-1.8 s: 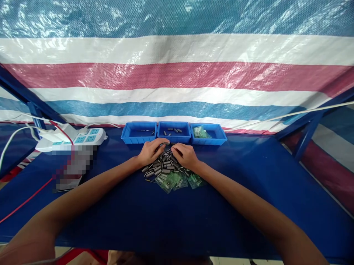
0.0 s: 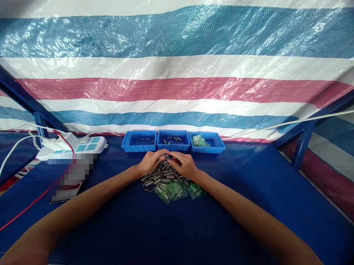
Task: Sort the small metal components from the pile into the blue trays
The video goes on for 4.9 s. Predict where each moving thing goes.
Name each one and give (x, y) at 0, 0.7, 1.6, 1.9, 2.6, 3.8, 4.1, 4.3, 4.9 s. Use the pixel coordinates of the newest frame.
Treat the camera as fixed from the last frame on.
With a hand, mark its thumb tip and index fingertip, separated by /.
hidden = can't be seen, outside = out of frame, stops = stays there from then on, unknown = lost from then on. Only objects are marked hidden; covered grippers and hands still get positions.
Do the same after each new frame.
right hand: (170, 162)/(167, 155) (173, 158)/(173, 162) (172, 158)/(172, 162) (171, 159)/(168, 155) (173, 157)/(171, 157) (174, 156)/(170, 154) (173, 156)/(170, 156) stops

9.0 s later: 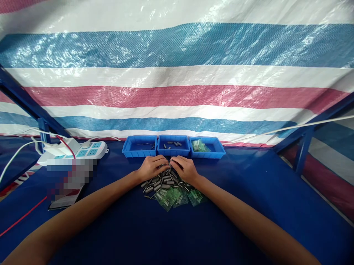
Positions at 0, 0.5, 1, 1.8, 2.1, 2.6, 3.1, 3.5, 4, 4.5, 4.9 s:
left hand: (169, 167)/(168, 165) (168, 166)/(168, 164) (168, 165)/(168, 164) (168, 166)/(167, 164) (168, 166)/(167, 165) (168, 166)/(168, 165) (169, 167)/(168, 165) (169, 168)/(168, 164) (169, 167)/(168, 162) (165, 160)/(168, 160) (166, 161)/(168, 161)
right hand: (172, 163)/(169, 160) (173, 163)/(169, 160) (173, 164)/(168, 160) (172, 164)/(168, 160) (173, 164)/(168, 161) (173, 164)/(169, 162) (173, 163)/(169, 161) (173, 162)/(170, 163) (173, 162)/(173, 167) stops

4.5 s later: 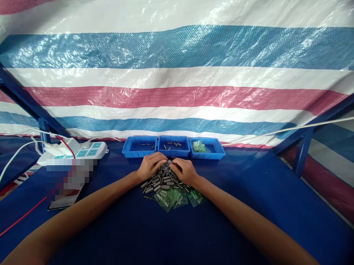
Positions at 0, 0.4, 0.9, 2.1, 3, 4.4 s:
right hand: (171, 165)/(174, 169) (170, 166)/(172, 169) (171, 166)/(172, 169) (170, 165)/(172, 166) (171, 164)/(171, 161) (172, 163)/(170, 161)

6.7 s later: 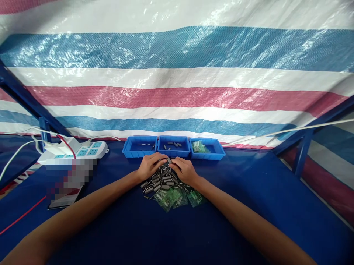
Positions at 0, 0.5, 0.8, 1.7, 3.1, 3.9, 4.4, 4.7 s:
short silver metal cylinder: (169, 160) (171, 158) (171, 159) (180, 149) (174, 144) stops
right hand: (171, 164)/(170, 165) (173, 162)/(171, 160) (173, 163)/(170, 162) (182, 152)/(180, 159) (176, 164)/(172, 165) (174, 162)/(172, 163) (173, 163)/(170, 161) (173, 163)/(169, 158)

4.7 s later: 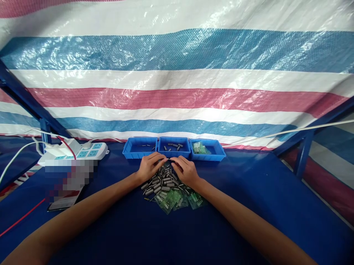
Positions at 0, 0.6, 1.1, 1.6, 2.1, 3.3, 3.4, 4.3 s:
right hand: (174, 164)/(170, 159) (177, 163)/(172, 153) (177, 162)/(173, 154) (177, 164)/(172, 154) (176, 167)/(171, 155) (174, 170)/(169, 159) stops

